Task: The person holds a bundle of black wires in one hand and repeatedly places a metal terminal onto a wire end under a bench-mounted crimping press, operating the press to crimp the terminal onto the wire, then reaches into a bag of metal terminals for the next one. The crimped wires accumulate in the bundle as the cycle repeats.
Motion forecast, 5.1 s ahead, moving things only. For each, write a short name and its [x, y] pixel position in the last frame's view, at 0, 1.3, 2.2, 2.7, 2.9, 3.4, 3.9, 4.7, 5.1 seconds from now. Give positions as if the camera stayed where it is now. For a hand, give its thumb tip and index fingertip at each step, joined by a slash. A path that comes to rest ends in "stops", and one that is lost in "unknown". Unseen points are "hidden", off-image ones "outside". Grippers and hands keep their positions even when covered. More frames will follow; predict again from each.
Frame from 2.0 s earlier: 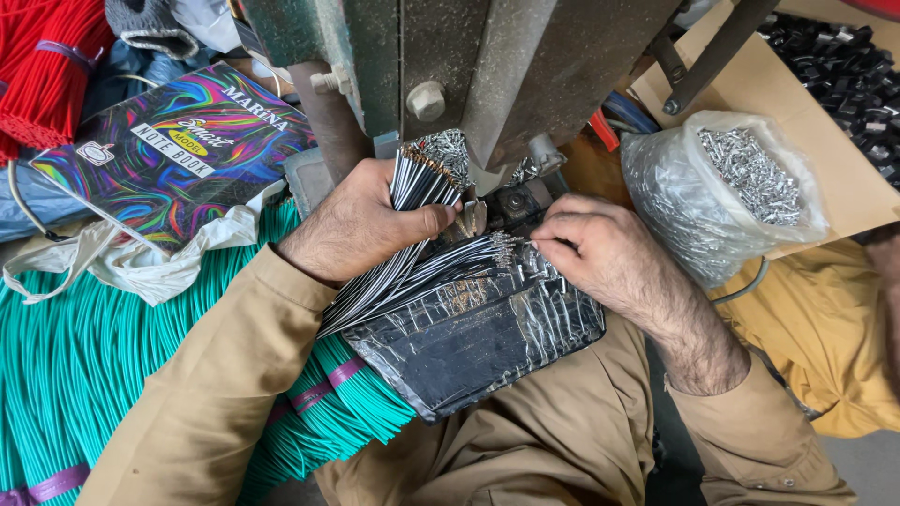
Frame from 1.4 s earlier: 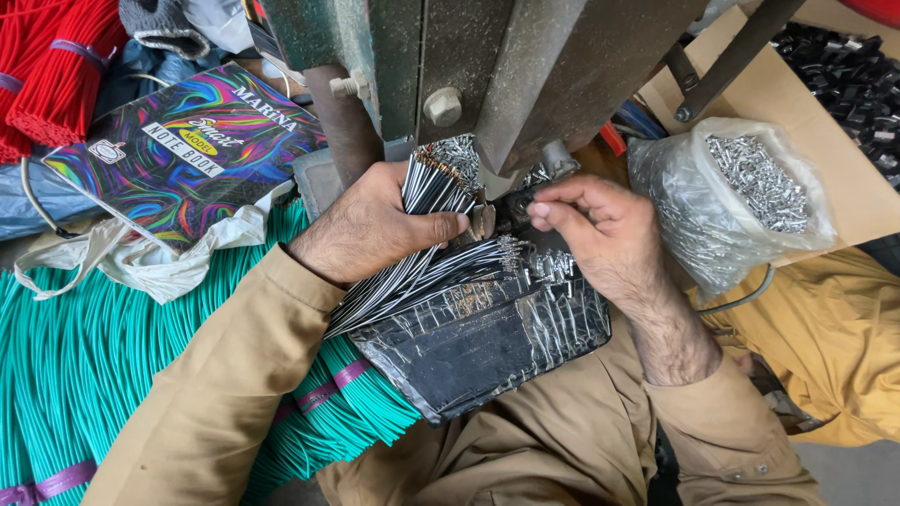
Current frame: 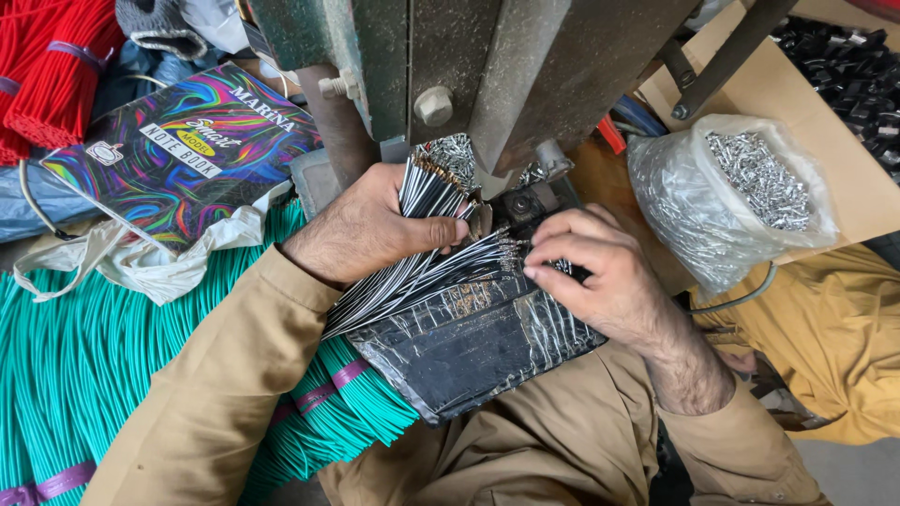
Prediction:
left hand: [465, 232]/[461, 229] [456, 216]/[452, 223] stops
right hand: [539, 275]/[540, 264] [514, 224]/[506, 210] [541, 258]/[542, 246] [522, 205]/[515, 192] [508, 202]/[502, 196] [506, 200]/[496, 194] [501, 204]/[498, 200] [549, 245]/[549, 236] [533, 200]/[525, 190]

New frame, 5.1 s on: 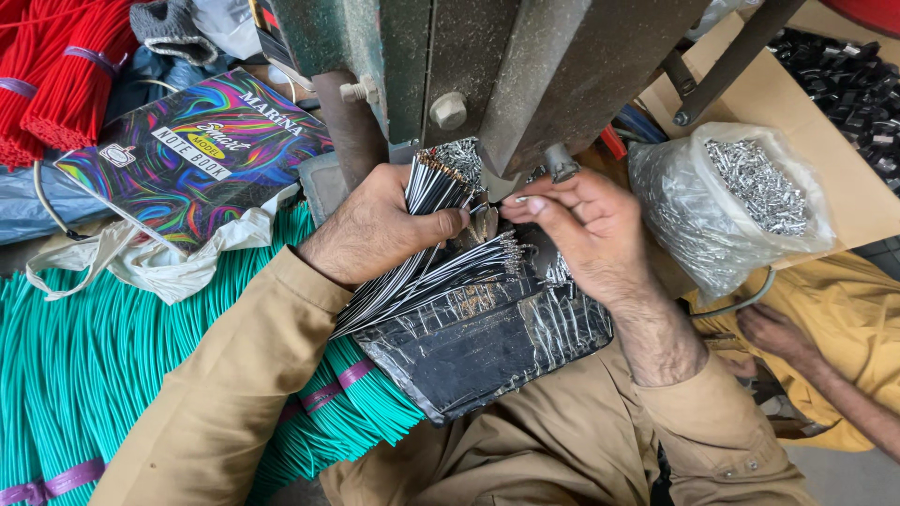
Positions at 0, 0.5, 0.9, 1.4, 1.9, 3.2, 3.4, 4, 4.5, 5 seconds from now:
right hand: [536, 205]/[528, 195] [505, 209]/[502, 205] [541, 236]/[533, 225] [581, 261]/[583, 248] [522, 210]/[518, 194] [568, 258]/[560, 245] [570, 261]/[560, 244] [546, 200]/[538, 191] [548, 191]/[543, 177] [529, 162]/[528, 146]

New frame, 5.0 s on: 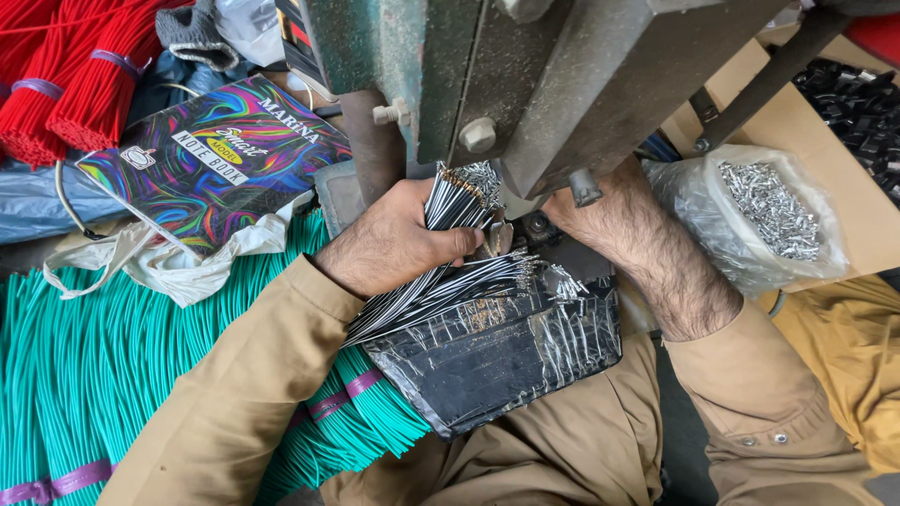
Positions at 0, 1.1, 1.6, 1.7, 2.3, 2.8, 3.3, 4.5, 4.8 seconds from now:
right hand: [543, 178]/[542, 163] [533, 217]/[525, 211] [518, 222]/[514, 217] [518, 221]/[513, 216] [568, 197]/[565, 185] [555, 190]/[547, 158] [561, 176]/[546, 146] [578, 197]/[571, 194] [525, 219]/[516, 207]

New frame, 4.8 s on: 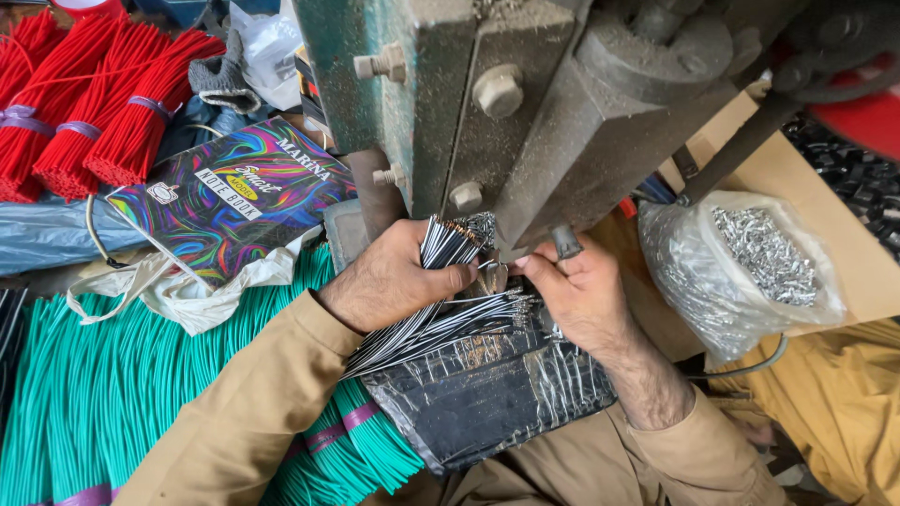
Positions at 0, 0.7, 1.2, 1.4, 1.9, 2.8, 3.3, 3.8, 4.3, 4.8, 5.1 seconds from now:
right hand: [524, 261]/[515, 249] [515, 272]/[515, 265] [560, 314]/[562, 306] [563, 311]/[563, 302] [528, 268]/[522, 259] [530, 288]/[523, 274] [562, 290]/[562, 283] [520, 264]/[515, 258] [512, 266]/[509, 262] [510, 264]/[508, 261] [541, 298]/[535, 285]

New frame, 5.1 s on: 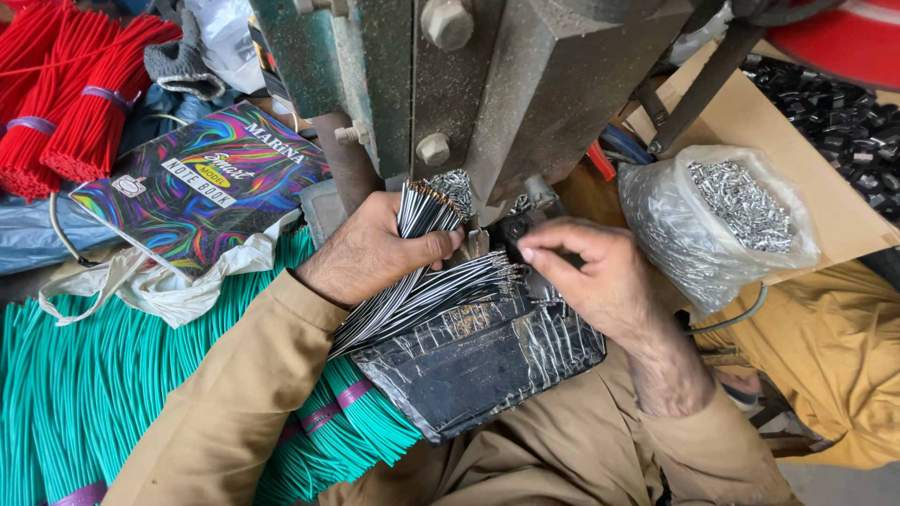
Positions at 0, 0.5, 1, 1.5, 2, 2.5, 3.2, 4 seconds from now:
right hand: [526, 260]/[520, 248] [540, 279]/[536, 268] [540, 311]/[538, 288] [548, 261]/[542, 246] [508, 229]/[501, 216] [497, 229]/[492, 223] [511, 252]/[503, 236] [571, 290]/[569, 270]

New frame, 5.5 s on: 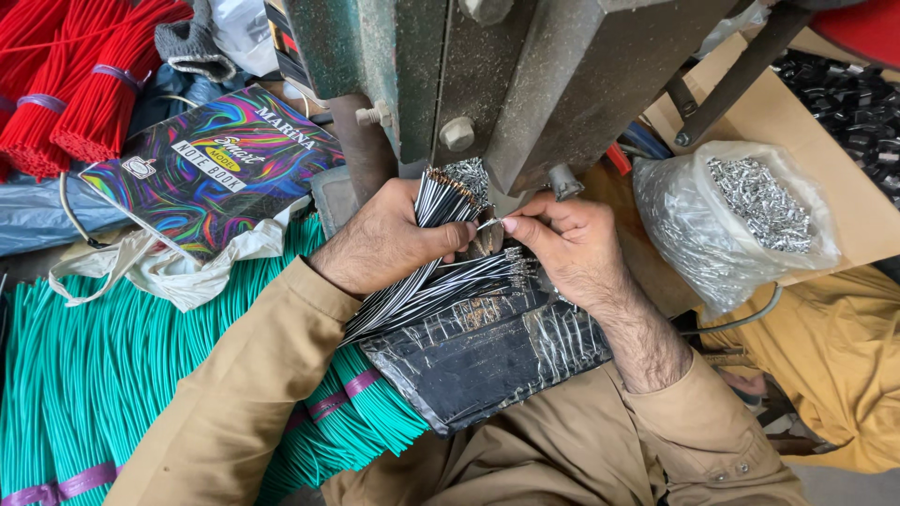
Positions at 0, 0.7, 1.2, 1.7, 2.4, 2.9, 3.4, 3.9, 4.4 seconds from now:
right hand: [511, 224]/[505, 216] [509, 222]/[506, 219] [562, 255]/[556, 243] [568, 271]/[577, 266] [510, 223]/[505, 217] [531, 249]/[524, 237] [565, 280]/[572, 272] [531, 216]/[525, 208] [511, 223]/[508, 216]

